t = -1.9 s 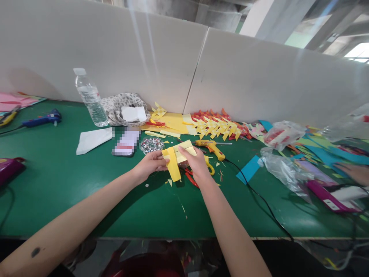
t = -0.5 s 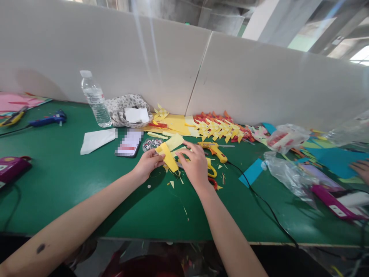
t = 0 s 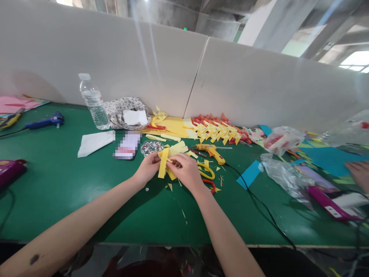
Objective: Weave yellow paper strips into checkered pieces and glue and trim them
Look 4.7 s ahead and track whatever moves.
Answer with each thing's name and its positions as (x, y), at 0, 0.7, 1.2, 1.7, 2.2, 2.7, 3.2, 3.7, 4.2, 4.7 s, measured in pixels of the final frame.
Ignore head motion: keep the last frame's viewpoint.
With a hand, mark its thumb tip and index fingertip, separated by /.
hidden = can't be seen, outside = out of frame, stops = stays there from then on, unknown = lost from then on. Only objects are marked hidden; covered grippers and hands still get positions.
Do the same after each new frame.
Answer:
left hand: (172, 162)/(171, 155) (170, 157)/(169, 155) (168, 156)/(167, 153) (169, 158)/(167, 152) (168, 161)/(167, 153) (170, 163)/(168, 154) (169, 162)/(168, 153) (170, 163)/(169, 154) (168, 161)/(167, 153) (165, 159)/(164, 153)
right hand: (168, 162)/(168, 163) (174, 159)/(175, 149) (175, 158)/(181, 152) (177, 156)/(182, 148) (174, 159)/(171, 158) (183, 153)/(178, 151) (177, 157)/(173, 156) (181, 152)/(182, 146) (175, 156)/(176, 151) (171, 159)/(172, 151)

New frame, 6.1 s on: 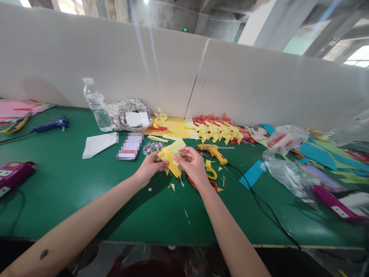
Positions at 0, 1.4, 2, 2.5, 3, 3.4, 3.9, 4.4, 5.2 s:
woven yellow paper strips: (171, 155) (173, 157) (170, 157) (170, 156) (170, 157) (172, 156) (170, 157) (171, 160) (174, 164)
left hand: (171, 162)/(169, 155) (172, 166)/(172, 157) (169, 163)/(170, 155) (169, 164)/(170, 155) (165, 165)/(169, 155) (167, 162)/(169, 154) (172, 162)/(170, 157) (173, 165)/(171, 157) (175, 171)/(173, 158)
right hand: (174, 157)/(179, 152) (181, 151)/(182, 153) (179, 153)/(175, 149) (176, 156)/(177, 149) (175, 159)/(173, 156) (175, 158)/(173, 152) (174, 160)/(175, 153) (193, 149)/(193, 147) (187, 151)/(185, 152)

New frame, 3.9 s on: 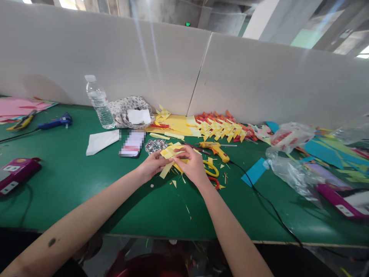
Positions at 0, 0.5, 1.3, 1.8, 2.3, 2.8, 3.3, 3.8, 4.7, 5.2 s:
woven yellow paper strips: (172, 154) (173, 157) (176, 161) (176, 162) (173, 161) (175, 163) stops
left hand: (174, 159)/(172, 154) (175, 162)/(173, 154) (177, 168)/(175, 155) (177, 168)/(175, 152) (175, 166)/(174, 152) (176, 168)/(175, 154) stops
right hand: (176, 157)/(177, 151) (195, 147)/(195, 144) (189, 148)/(187, 149) (183, 153)/(178, 151) (180, 156)/(174, 145) (181, 154)/(183, 139) (184, 155)/(178, 154) (184, 153)/(177, 154) (181, 154)/(181, 147) (179, 154)/(179, 147)

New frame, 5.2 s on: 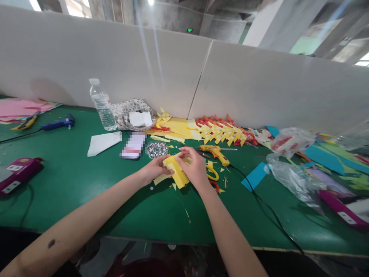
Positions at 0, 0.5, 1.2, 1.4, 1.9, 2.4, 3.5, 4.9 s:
right hand: (179, 157)/(180, 150) (179, 157)/(179, 150) (179, 159)/(179, 148) (177, 160)/(177, 149) (175, 160)/(175, 149) (179, 160)/(173, 154) (176, 161)/(174, 159) (181, 163)/(173, 155)

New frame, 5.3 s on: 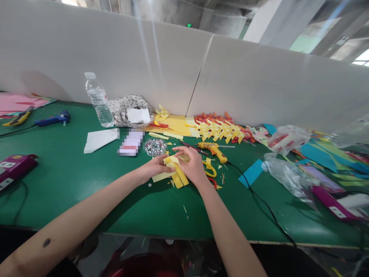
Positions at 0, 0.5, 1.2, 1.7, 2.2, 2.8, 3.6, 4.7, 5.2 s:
woven yellow paper strips: (175, 168) (175, 164) (175, 165) (175, 168) (168, 155) (171, 153) (165, 156) (167, 155) (170, 156)
left hand: (176, 169)/(176, 161) (174, 158)/(172, 159) (173, 156)/(175, 153) (174, 158)/(174, 157) (163, 149)/(159, 149) (172, 157)/(169, 148) (170, 153)/(169, 152) stops
right hand: (177, 157)/(173, 150) (181, 155)/(180, 147) (180, 153)/(187, 141) (180, 152)/(190, 138) (189, 144)/(196, 138) (172, 159)/(180, 141) (175, 158)/(180, 145) (175, 156)/(181, 144) (174, 160)/(178, 145)

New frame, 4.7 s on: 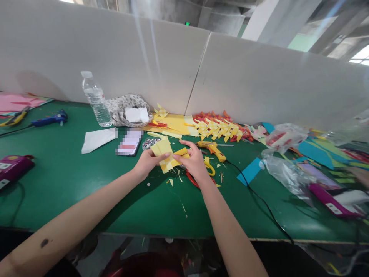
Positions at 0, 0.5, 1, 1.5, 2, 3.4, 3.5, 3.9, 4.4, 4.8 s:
woven yellow paper strips: (165, 155) (168, 155) (171, 157) (172, 155) (172, 157) (178, 160) (177, 160) (175, 157) (170, 152) (167, 159)
left hand: (170, 154)/(169, 151) (169, 152)/(168, 150) (171, 155)/(171, 153) (169, 152)/(166, 153) (167, 151)/(165, 152) (174, 164)/(170, 163) (175, 167)/(173, 163) (173, 165)/(174, 159) (173, 162)/(172, 155) (154, 141)/(148, 136)
right hand: (174, 156)/(180, 143) (173, 159)/(177, 144) (170, 163)/(173, 154) (171, 161)/(173, 152) (169, 163)/(171, 154) (174, 155)/(175, 152) (173, 156)/(174, 152) (176, 154)/(179, 154) (174, 155)/(177, 150) (174, 161)/(177, 156)

